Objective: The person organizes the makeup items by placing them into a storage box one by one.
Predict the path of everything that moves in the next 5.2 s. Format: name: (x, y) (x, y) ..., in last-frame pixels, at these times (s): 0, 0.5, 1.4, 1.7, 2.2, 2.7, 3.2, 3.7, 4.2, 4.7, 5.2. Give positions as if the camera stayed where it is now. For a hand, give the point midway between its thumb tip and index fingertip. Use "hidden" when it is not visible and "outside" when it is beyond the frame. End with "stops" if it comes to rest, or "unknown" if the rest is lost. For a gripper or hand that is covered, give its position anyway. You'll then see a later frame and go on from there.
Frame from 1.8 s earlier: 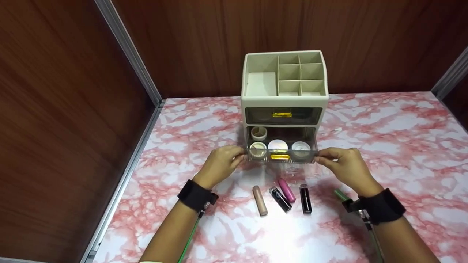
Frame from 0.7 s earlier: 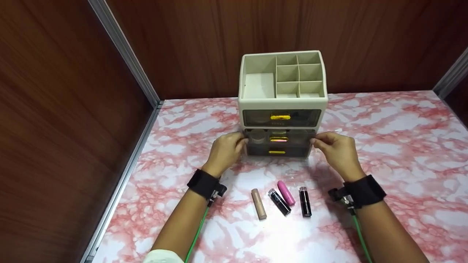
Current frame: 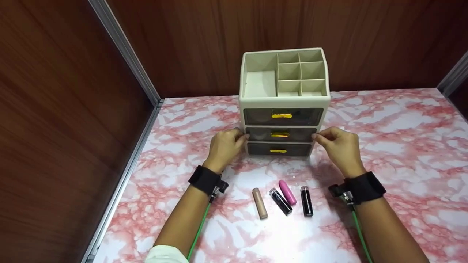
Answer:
clear drawer with gold handle: (279, 150) (279, 150) (278, 150) (278, 149) (278, 149) (278, 152) (279, 158) (278, 165) (279, 169) stops
right hand: (319, 133) (317, 136) (290, 150) (286, 150) (285, 150) (285, 155) (287, 165) (286, 175) (285, 184) stops

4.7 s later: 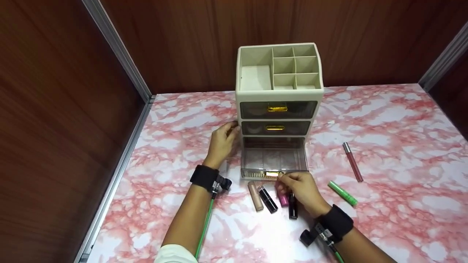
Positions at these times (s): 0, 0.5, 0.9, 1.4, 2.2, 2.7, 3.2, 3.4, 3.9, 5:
red lip gloss with silver cap: (353, 162) (353, 162) (353, 162) (353, 162) (350, 157) (349, 158) (337, 154) (331, 154) (314, 159) (267, 154)
right hand: (281, 176) (283, 177) (300, 174) (340, 150) (353, 159) (352, 165) (338, 154) (333, 155) (316, 159) (270, 152)

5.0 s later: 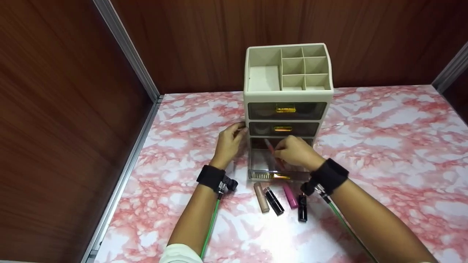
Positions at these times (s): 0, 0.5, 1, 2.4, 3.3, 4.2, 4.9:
red lip gloss with silver cap: (275, 155) (263, 155) (257, 155) (254, 158) stops
green lip balm tube: (351, 196) (351, 196) (351, 196) (351, 196) (351, 196) (346, 194) (345, 180)
right hand: (277, 153) (266, 156) (262, 157) (265, 153) (325, 164) (349, 196) (346, 180)

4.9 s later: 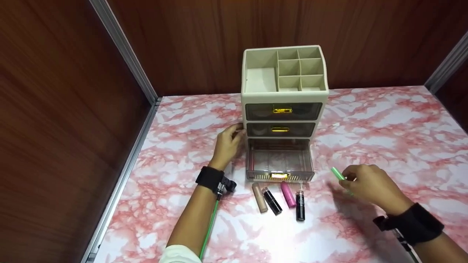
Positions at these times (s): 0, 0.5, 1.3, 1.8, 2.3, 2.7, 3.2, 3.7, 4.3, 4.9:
green lip balm tube: (341, 179) (329, 169) (294, 157) (275, 155) (266, 158) (261, 160) stops
right hand: (343, 179) (329, 166) (293, 153) (275, 151) (268, 154) (263, 157) (262, 154) (261, 156) (258, 156) (263, 162)

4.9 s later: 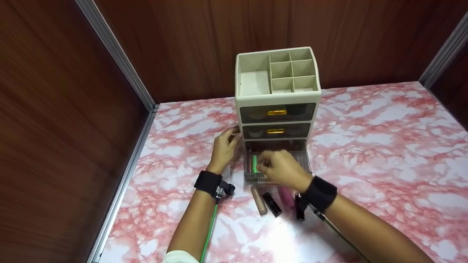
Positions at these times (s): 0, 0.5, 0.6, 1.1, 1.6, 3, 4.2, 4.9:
beige lipstick tube: (259, 200) (259, 200) (259, 200) (253, 198) (252, 197) (265, 169) (262, 163) (260, 163)
right hand: (261, 164) (258, 188) (257, 191) (257, 197) (254, 200) (265, 159) stops

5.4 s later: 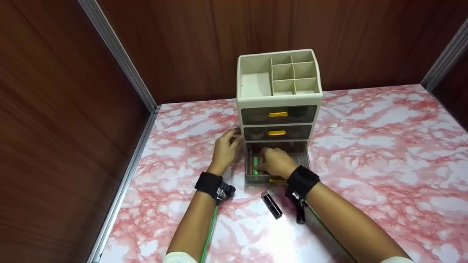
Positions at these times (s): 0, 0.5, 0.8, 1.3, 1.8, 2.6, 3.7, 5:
right hand: (262, 160) (261, 160) (262, 158) (265, 156) (266, 158) (264, 156) (265, 158) (269, 185)

